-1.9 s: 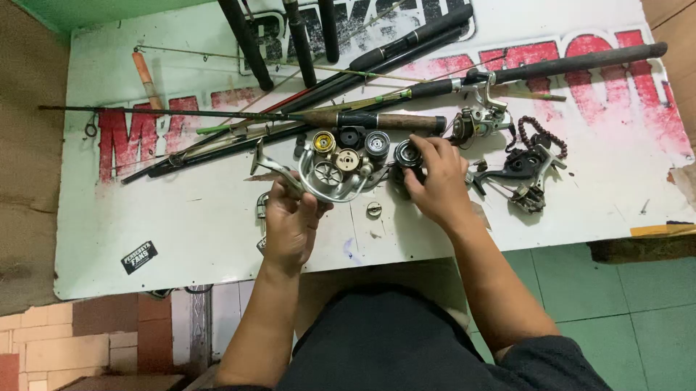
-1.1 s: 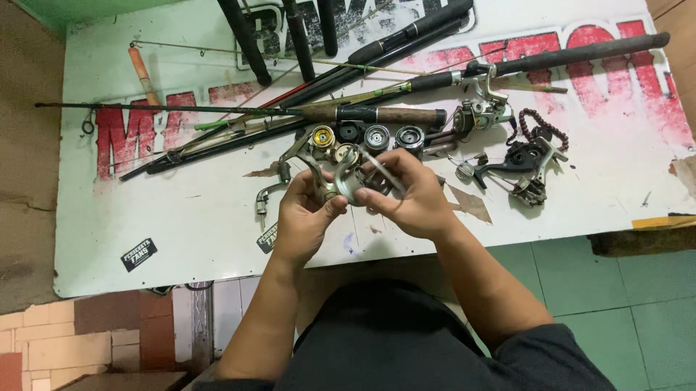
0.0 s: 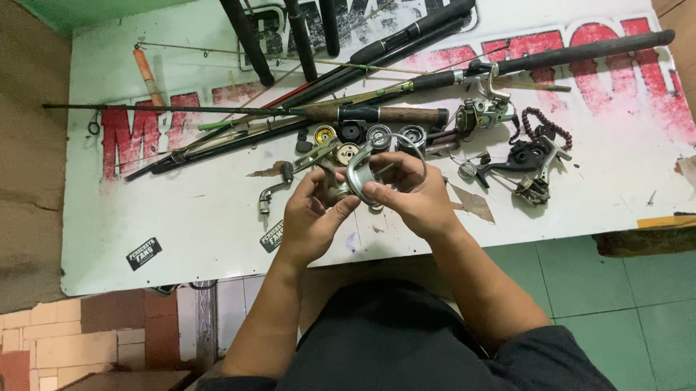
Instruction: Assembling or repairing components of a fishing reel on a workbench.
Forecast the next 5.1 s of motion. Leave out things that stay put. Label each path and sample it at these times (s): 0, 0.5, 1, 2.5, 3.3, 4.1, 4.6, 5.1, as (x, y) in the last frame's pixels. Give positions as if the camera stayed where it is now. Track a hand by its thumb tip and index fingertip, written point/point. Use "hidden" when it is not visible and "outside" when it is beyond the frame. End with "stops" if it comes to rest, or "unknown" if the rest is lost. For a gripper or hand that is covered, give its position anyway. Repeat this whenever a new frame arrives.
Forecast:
silver spinning reel body: (333, 184) (301, 181) (301, 178) (308, 183) stops
silver reel rotor with bail wire: (372, 174) (435, 136) (452, 155) hidden (438, 168) stops
crumpled grey rag: hidden (402, 174) (402, 174) (390, 171) (378, 176) stops
dark piece of sandpaper: (442, 139) (442, 139) (442, 139) (442, 139) (442, 139) (432, 133) (448, 111) (384, 183)
left hand: (357, 200)/(342, 181) (308, 189)/(291, 177) (299, 185)/(285, 171) (321, 191)/(301, 179) (322, 193)/(303, 179) (301, 202)/(305, 176) (301, 195)/(300, 171) (315, 196)/(303, 174)
right hand: (363, 193)/(369, 161) (414, 156)/(432, 121) (440, 170)/(452, 146) (409, 175)/(409, 165) (447, 134)/(448, 123) (444, 143)/(436, 137) (456, 112)/(458, 82) (350, 203)/(349, 183)

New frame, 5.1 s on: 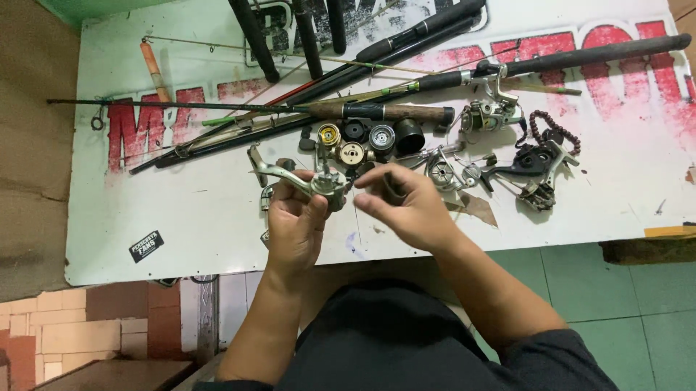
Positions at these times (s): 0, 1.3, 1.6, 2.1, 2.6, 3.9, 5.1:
silver spinning reel body: (319, 187) (332, 181) (321, 187) (330, 194) (332, 202) (340, 209) (335, 209)
dark piece of sandpaper: (391, 187) (390, 199) (394, 181) (386, 181) (387, 185) (374, 195) (372, 190)
left hand: (322, 197)/(311, 174) (345, 194)/(325, 177) (316, 189)/(308, 173) (341, 203)/(322, 180) (346, 210)/(332, 186) (350, 209)/(347, 192) (350, 207)/(343, 189)
right hand: (357, 206)/(357, 185) (356, 198)/(359, 186) (386, 195)/(383, 149) (399, 193)/(395, 169) (387, 196)/(389, 185) (381, 207)/(369, 194) (380, 198)/(371, 188)

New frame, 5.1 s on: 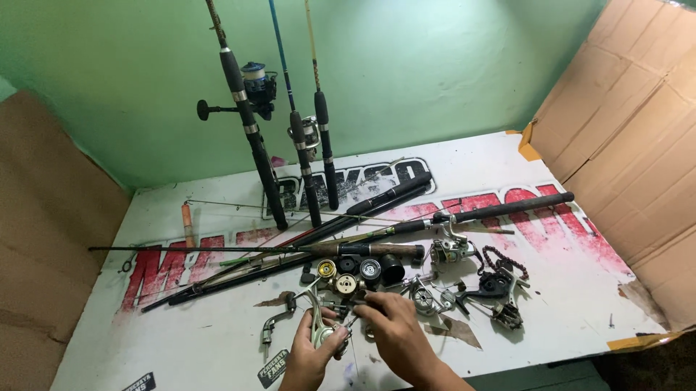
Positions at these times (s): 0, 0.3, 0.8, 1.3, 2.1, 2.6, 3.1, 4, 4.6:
silver spinning reel body: (328, 336) (327, 335) (326, 334) (327, 335) (327, 332) (326, 332) (327, 329) (326, 329) (326, 321)
left hand: (341, 332)/(335, 318) (341, 332)/(336, 317) (339, 330)/(333, 315) (341, 333)/(334, 316) (349, 332)/(339, 314) (345, 331)/(337, 315) (347, 329)/(339, 314) (346, 327)/(337, 312) (345, 318)/(338, 303)

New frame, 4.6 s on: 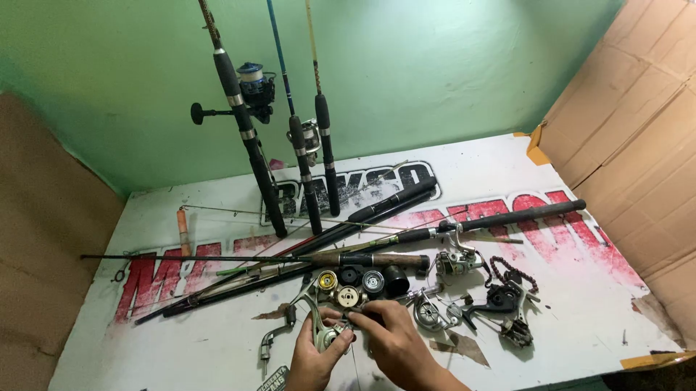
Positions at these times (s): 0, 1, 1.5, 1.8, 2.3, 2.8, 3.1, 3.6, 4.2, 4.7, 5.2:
silver spinning reel body: (326, 337) (329, 341) (329, 351) (329, 350) (326, 348) (327, 348) (326, 350) (327, 347) (320, 337) (310, 331) (311, 335)
dark piece of sandpaper: (360, 316) (366, 309) (364, 324) (361, 325) (363, 320) (364, 324) (363, 329) (367, 318) (349, 331) (324, 327) (328, 327)
left hand: (346, 334)/(338, 317) (350, 341)/(338, 315) (353, 353)/(342, 324) (350, 354)/(338, 325) (347, 352)/(335, 326) (349, 352)/(339, 326) (349, 352)/(339, 324) (348, 352)/(336, 323) (322, 333)/(321, 310) (320, 344)/(312, 301) (324, 350)/(315, 304)
right hand: (363, 333)/(353, 315) (376, 327)/(362, 311) (365, 337)/(359, 326) (370, 339)/(355, 330) (369, 337)/(359, 324) (369, 341)/(359, 328) (369, 341)/(357, 332) (375, 333)/(363, 323) (362, 340)/(344, 333) (339, 342)/(317, 329) (351, 344)/(326, 327)

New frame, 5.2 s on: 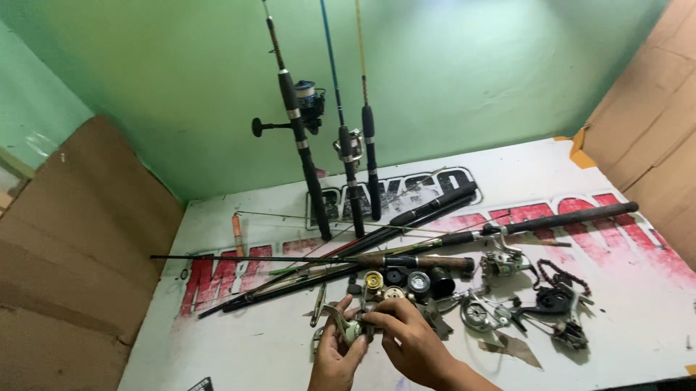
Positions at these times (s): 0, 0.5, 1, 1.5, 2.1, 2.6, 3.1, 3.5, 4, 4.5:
silver spinning reel body: (349, 329) (387, 319) (386, 323) (365, 335) (341, 322) (368, 331) (385, 315) (372, 318) stops
dark piece of sandpaper: (368, 319) (412, 314) (411, 322) (389, 327) (370, 318) (396, 323) (413, 316) (401, 316) stops
left hand: (362, 344)/(352, 300) (398, 333)/(390, 293) (396, 339)/(392, 297) (376, 350)/(365, 308) (352, 332)/(342, 295) (381, 342)/(369, 307) (394, 326)/(392, 298) (383, 330)/(379, 303) stops
right hand: (390, 336)/(366, 319) (432, 335)/(410, 315) (429, 338)/(406, 319) (404, 350)/(383, 333) (385, 332)/(361, 315) (407, 343)/(388, 326) (424, 332)/(406, 312) (410, 334)/(393, 316) (410, 332)/(389, 314) (408, 329)/(388, 312)

